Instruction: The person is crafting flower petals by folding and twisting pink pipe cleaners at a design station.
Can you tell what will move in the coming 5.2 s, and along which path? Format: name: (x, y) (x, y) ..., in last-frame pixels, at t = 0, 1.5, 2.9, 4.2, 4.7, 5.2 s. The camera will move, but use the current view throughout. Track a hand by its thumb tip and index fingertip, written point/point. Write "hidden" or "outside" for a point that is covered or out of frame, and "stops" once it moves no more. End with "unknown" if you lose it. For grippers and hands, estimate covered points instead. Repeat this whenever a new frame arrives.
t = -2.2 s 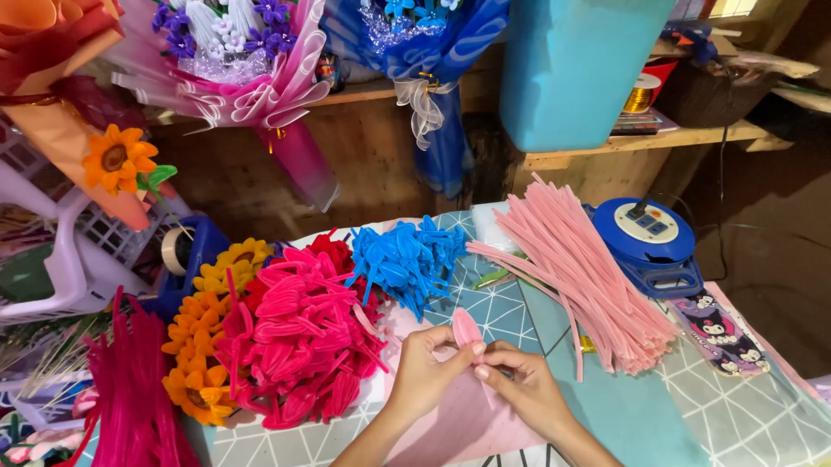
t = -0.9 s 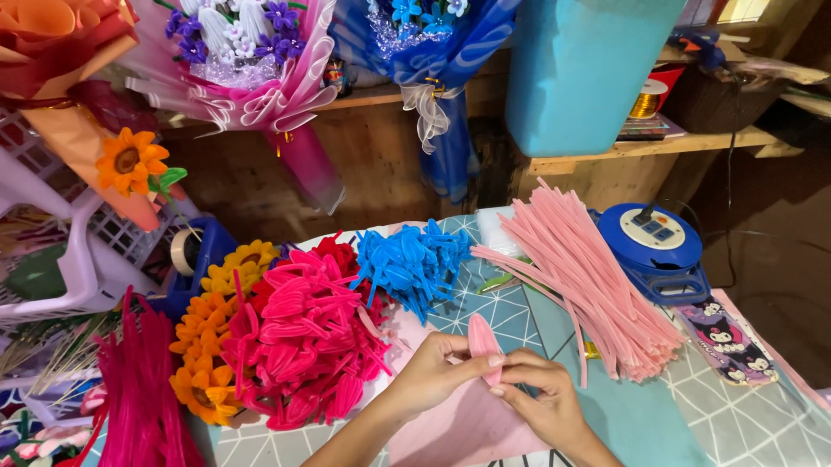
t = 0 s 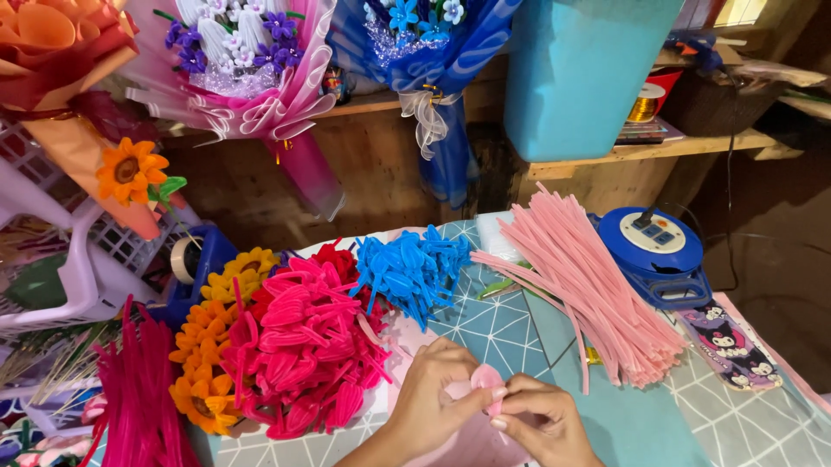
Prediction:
pink pipe cleaner petal: (488, 385) (495, 369) (500, 357) stops
left hand: (506, 389)/(489, 399) (500, 380)/(493, 387) (503, 366)/(505, 380) (481, 335)/(497, 329) (491, 329)/(503, 327) (498, 338)/(504, 326)
right hand: (491, 420)/(487, 414) (500, 409)/(492, 405) (504, 391)/(499, 388) (510, 377)/(514, 378) (494, 385)/(512, 395) (504, 388)/(506, 405)

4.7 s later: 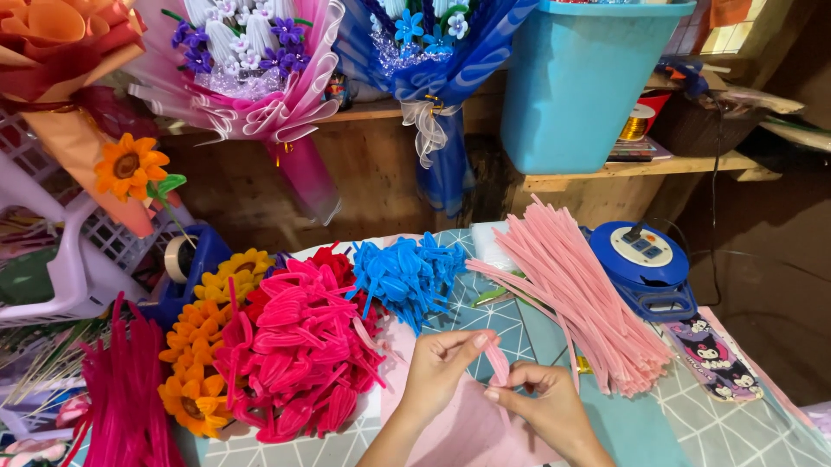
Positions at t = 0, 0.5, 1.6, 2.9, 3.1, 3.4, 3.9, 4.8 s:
pink pipe cleaner petal: (496, 361) (494, 366) (377, 313) (403, 327) stops
pink pipe cleaner: hidden hidden hidden hidden hidden (557, 256) (432, 285) (480, 349)
left hand: (486, 336)/(497, 334) (493, 344)/(498, 332) (372, 307)/(382, 292) (430, 374)/(432, 351) (464, 350)/(474, 334) (493, 288)/(499, 277) (406, 260)/(409, 246) (464, 289)/(467, 279)
right hand: (487, 392)/(504, 402) (496, 395)/(498, 411) (491, 306)/(484, 307) (488, 313)/(476, 306) (556, 281)/(560, 267) (561, 273)/(563, 269) (461, 313)/(455, 306) (479, 296)/(482, 286)

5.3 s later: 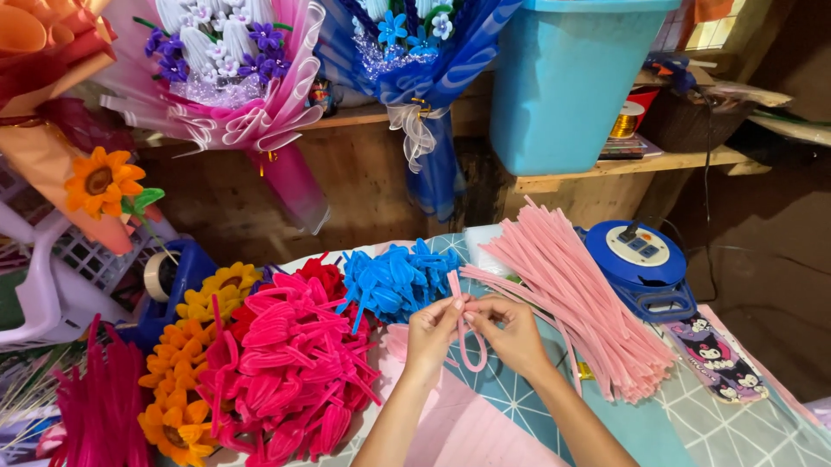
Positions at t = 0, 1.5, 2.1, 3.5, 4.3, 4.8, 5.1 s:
pink pipe cleaner: (474, 367) (453, 334) (448, 323) (452, 318) stops
left hand: (460, 300)/(465, 292) (451, 302)/(458, 298) (445, 296)/(448, 283) (445, 298)/(443, 278) (453, 298)/(452, 277) (445, 294)/(443, 275) (446, 294)/(444, 275)
right hand: (464, 316)/(461, 305) (457, 340)/(441, 332) (453, 352)/(447, 337) (453, 324)/(459, 343) (457, 345)/(448, 330) (459, 343)/(459, 346) (459, 342)/(462, 350)

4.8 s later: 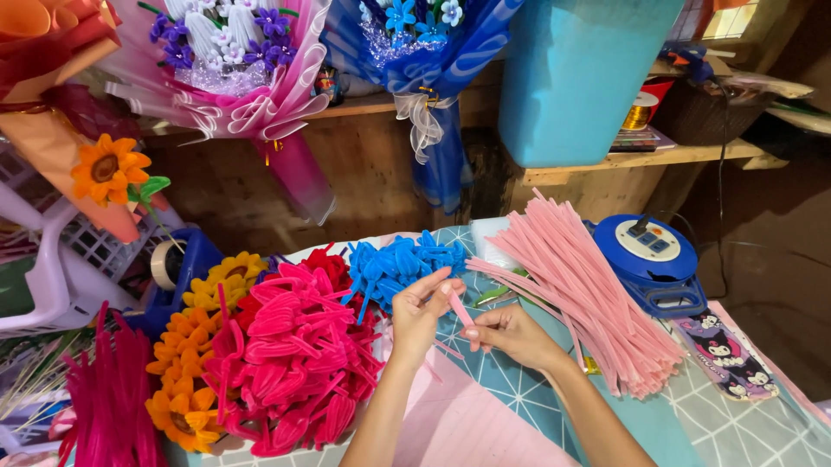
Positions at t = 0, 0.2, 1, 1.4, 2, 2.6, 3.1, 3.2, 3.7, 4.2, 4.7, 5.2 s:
pink pipe cleaner: (461, 311) (463, 311) (455, 303) (459, 334) (464, 311) (395, 277) (374, 283) (421, 287) (450, 310) (437, 306) (385, 304) (432, 298)
pink pipe cleaner: hidden hidden hidden hidden hidden (446, 301) (474, 278) (487, 311) (488, 371) (480, 363) (443, 317) (456, 325)
right hand: (463, 334)/(463, 338) (464, 333)/(466, 342) (469, 326)/(460, 321) (485, 349)/(481, 350) (569, 287)/(564, 286) (474, 320)/(470, 317) (550, 271)/(549, 274) (555, 267)/(555, 269) (475, 313)/(473, 308) (466, 319)/(467, 306) (449, 338)/(457, 323) (458, 337)/(452, 326)

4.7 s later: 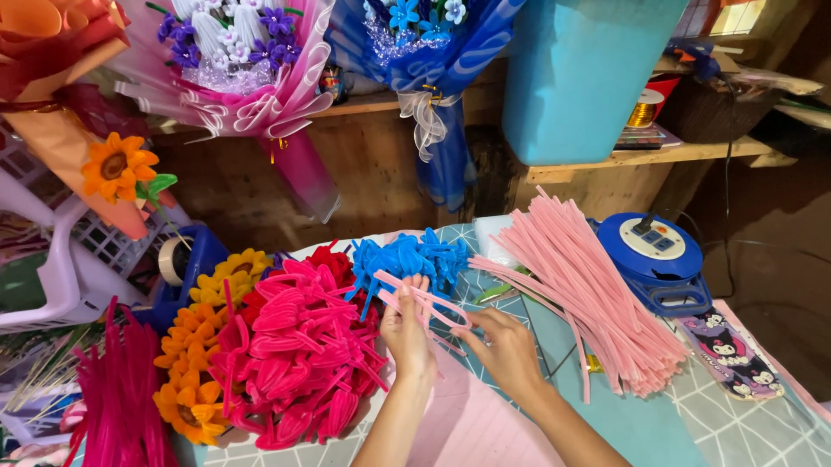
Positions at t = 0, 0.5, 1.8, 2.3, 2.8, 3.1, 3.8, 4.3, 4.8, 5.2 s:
pink pipe cleaner: (391, 300) (437, 294) (465, 320) (454, 311) (469, 343) (481, 360) (473, 382) (477, 391) (463, 414) (464, 416)
pink pipe cleaner: (448, 313) (461, 321) (489, 345) (548, 402) (544, 390) (531, 405) (555, 357) (505, 386) (575, 374) (573, 376)
left hand: (406, 289)/(407, 278) (454, 294)/(461, 284) (487, 324)/(481, 339) (458, 298)/(475, 297) (483, 324)/(487, 345) (493, 342)/(492, 362) (478, 374)/(472, 398) (480, 392)/(475, 408) (482, 399)/(480, 405) (481, 406)/(475, 414)
right hand: (454, 333)/(462, 319) (463, 333)/(457, 322) (515, 288)/(504, 287) (501, 337)/(500, 347) (494, 333)/(504, 346) (483, 322)/(481, 327) (475, 405)/(474, 368) (491, 399)/(480, 381) (490, 400)/(484, 393) (490, 404)/(482, 400)

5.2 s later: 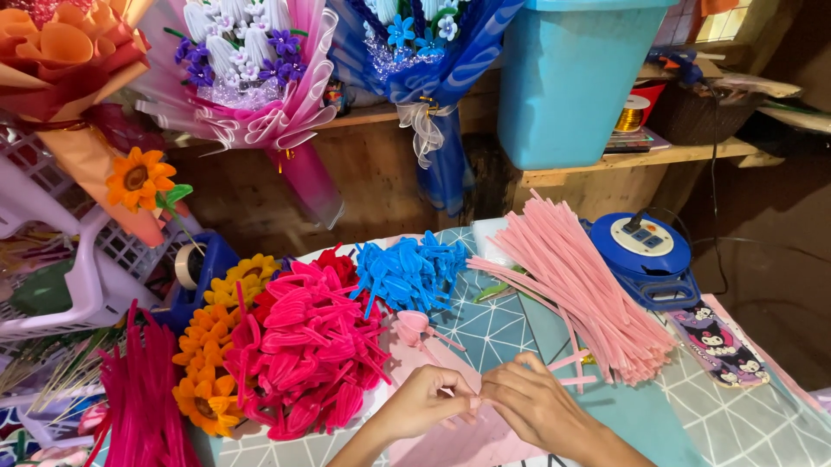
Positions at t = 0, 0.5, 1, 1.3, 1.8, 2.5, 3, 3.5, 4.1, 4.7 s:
pink pipe cleaner: (462, 410) (466, 384) (466, 381) (471, 394) hidden hidden (471, 344) (476, 355) (483, 357) (483, 377)
pink pipe cleaner: (566, 370) (510, 361) (495, 373) (503, 402) (489, 347) (477, 328) (456, 312) (450, 328) (455, 328) (476, 346)
left hand: (479, 401)/(474, 409) (473, 387)/(468, 392) (471, 381)/(470, 388) (472, 395)/(469, 402) (471, 388)/(469, 391) (472, 349)/(474, 352) (458, 324)/(463, 320) (455, 336)/(457, 335) (463, 336)/(462, 334) (480, 361)/(413, 299)
right hand: (487, 397)/(479, 393) (494, 393)/(496, 387) (493, 398)/(482, 381) (496, 397)/(478, 386) (488, 376)/(487, 381) (506, 336)/(499, 334) (491, 363)/(487, 367) (499, 360)/(499, 370) (493, 376)/(485, 367) (503, 388)/(501, 371)

